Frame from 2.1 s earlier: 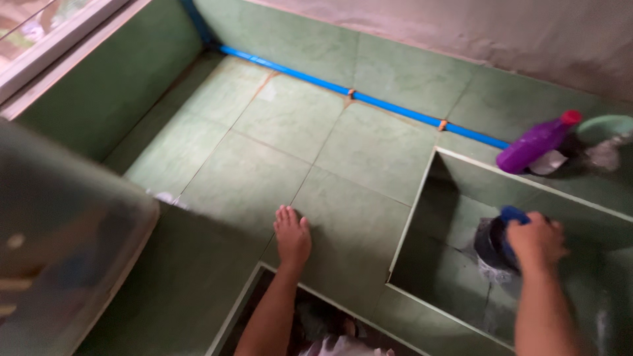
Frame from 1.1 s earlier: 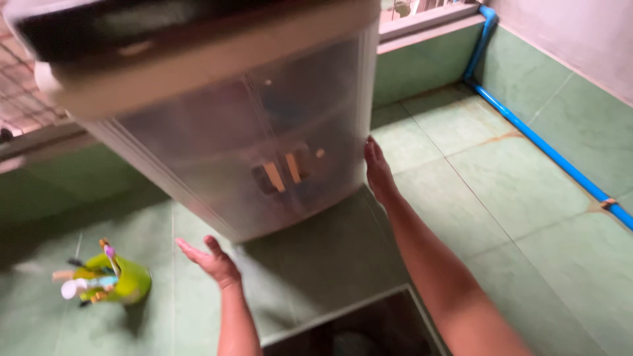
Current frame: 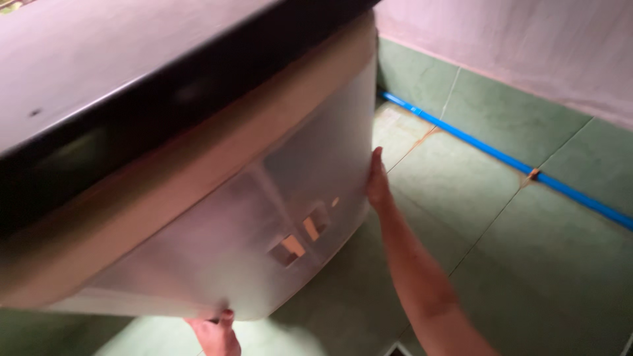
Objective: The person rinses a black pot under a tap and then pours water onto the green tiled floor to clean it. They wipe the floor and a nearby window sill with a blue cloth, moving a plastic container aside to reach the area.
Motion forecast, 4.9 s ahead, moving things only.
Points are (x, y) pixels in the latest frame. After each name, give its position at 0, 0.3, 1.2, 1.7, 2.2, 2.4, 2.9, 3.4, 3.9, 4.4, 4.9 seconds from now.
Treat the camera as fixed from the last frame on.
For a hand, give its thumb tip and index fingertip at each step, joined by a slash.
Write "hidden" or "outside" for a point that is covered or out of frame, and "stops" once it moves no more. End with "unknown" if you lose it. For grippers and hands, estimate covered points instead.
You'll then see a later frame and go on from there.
translucent plastic dish cabinet with black lid: (213, 163) (244, 137) (278, 110) (324, 125) (331, 156) stops
left hand: (228, 304)/(196, 288) (265, 273)/(219, 255) (302, 240)/(234, 232) (321, 222)/(251, 219) (362, 309)/(320, 272) outside/(399, 329) outside outside outside outside outside
right hand: (381, 150)/(356, 147) (413, 131)/(387, 125) (435, 110)/(425, 100) (400, 185)/(400, 181) outside/(434, 351) outside outside outside outside outside outside

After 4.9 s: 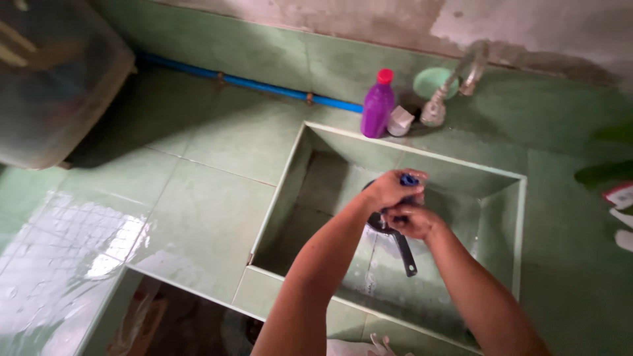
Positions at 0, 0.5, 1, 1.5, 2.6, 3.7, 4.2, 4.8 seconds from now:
blue cloth: (408, 188) (407, 180) (391, 192) (281, 221) outside outside (25, 176) outside
left hand: (425, 186)/(423, 186) (423, 173)/(404, 184) (396, 190)/(387, 194) (261, 182)/(273, 193) outside outside outside outside
right hand: (393, 211)/(390, 208) (381, 198)/(384, 202) (363, 211)/(365, 212) (317, 222)/(321, 219) outside outside (43, 179)/(44, 164) outside

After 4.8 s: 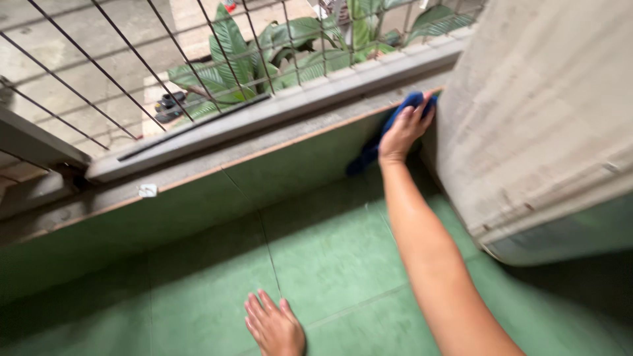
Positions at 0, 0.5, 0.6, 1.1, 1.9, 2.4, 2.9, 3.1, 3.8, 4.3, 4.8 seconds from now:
blue cloth: (398, 124) (365, 129) (402, 100) (287, 139) (397, 155) (402, 153) (305, 218) (264, 250) (420, 181) (493, 298) (407, 288)
left hand: (284, 300)/(258, 291) (288, 296)/(263, 286) (287, 295)/(262, 285) (291, 295)/(267, 284) (289, 294)/(265, 284) (290, 290)/(267, 280) (278, 297)/(251, 289) (274, 298)/(247, 290) (275, 298)/(251, 290) (280, 313)/(260, 299) outside
right hand: (405, 110)/(427, 97) (339, 136)/(358, 117) (372, 107)/(385, 90) (260, 154)/(255, 135) (383, 154)/(389, 147) (383, 143)/(400, 144) (280, 232)/(281, 223) (270, 275)/(251, 263) (391, 174)/(409, 158) (472, 292)/(487, 276) (373, 297)/(380, 265)

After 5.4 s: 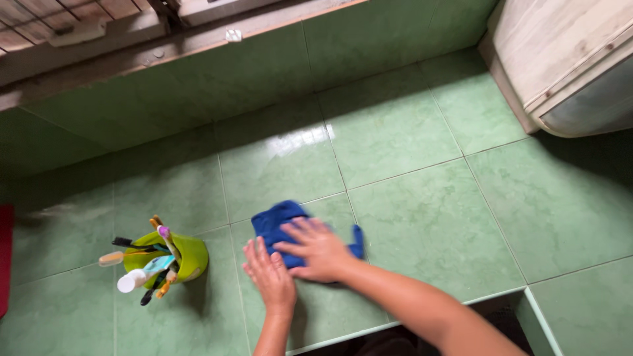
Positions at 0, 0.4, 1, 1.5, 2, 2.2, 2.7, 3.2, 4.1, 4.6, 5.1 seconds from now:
blue cloth: (292, 232) (445, 174) (325, 162) (518, 163) (502, 196) (454, 154) outside outside outside outside outside
thin black rod: outside outside outside outside outside outside outside outside outside (246, 38) (247, 43)
left hand: (277, 255)/(261, 239) (306, 247)/(291, 232) (333, 221)/(314, 205) (386, 207)/(371, 185) (416, 164)/(400, 144) (402, 125)/(387, 110) (330, 41)/(325, 29) outside outside (250, 67)/(246, 59) (251, 70)/(247, 62)
right hand: (294, 269)/(281, 241) (415, 193)/(426, 163) (317, 182)/(312, 161) (500, 152)/(527, 140) (484, 194)/(490, 184) (459, 119)/(457, 120) outside outside outside (279, 2)/outside outside

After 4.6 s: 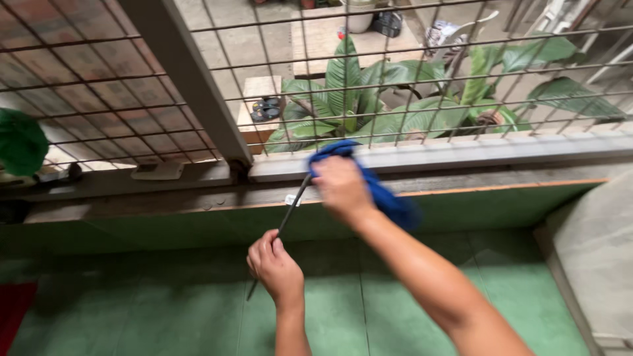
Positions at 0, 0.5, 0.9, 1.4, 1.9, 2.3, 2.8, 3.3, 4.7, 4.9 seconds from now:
blue cloth: (356, 176) (329, 170) (532, 146) (569, 150) (429, 172) (292, 189) (341, 181) (507, 171) (562, 169) (555, 174)
thin black rod: (279, 235) (280, 232) (356, 166) (346, 149) (338, 150) stops
small white packet: (292, 200) (292, 200) (292, 200) (292, 200) (293, 200) (239, 238) (283, 187) (321, 149) (310, 159) (310, 159)
left hand: (279, 241)/(276, 231) (279, 237)/(277, 229) (341, 179)/(347, 167) (351, 149)/(354, 143) (307, 205)/(305, 193) (247, 233)/(236, 223) (293, 181)/(285, 178) (330, 157)/(329, 147) (330, 343)/(323, 329) (336, 347)/(331, 333)
right hand: (319, 180)/(319, 167) (326, 175)/(321, 163) (530, 147)/(531, 137) (550, 159)/(560, 145) (410, 198)/(407, 187) (258, 210)/(255, 196) (338, 207)/(326, 189) (509, 175)/(509, 166) (604, 147)/(606, 144) (571, 144)/(579, 130)

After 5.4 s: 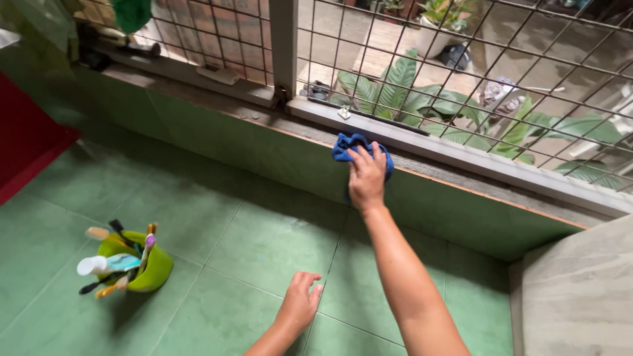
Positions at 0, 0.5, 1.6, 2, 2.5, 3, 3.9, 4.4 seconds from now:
blue cloth: (360, 156) (452, 183) (287, 121) (249, 118) (344, 140) (330, 135) (270, 174) (243, 108)
small coins: (250, 117) (250, 117) (231, 118) (244, 112) (304, 105) (305, 103) (340, 111) (340, 111)
left hand: (319, 287)/(319, 278) (280, 201)/(281, 194) (221, 119)/(228, 113) (234, 109)/(236, 104) (295, 107)/(297, 107) (299, 103)/(301, 101) (291, 103)/(295, 103) (197, 76)/(202, 68)
right hand: (356, 166)/(356, 155) (436, 180)/(438, 177) (275, 112)/(284, 100) (236, 131)/(234, 115) (354, 160)/(350, 143) (311, 123)/(311, 110) (281, 163)/(287, 158) (249, 80)/(255, 83)

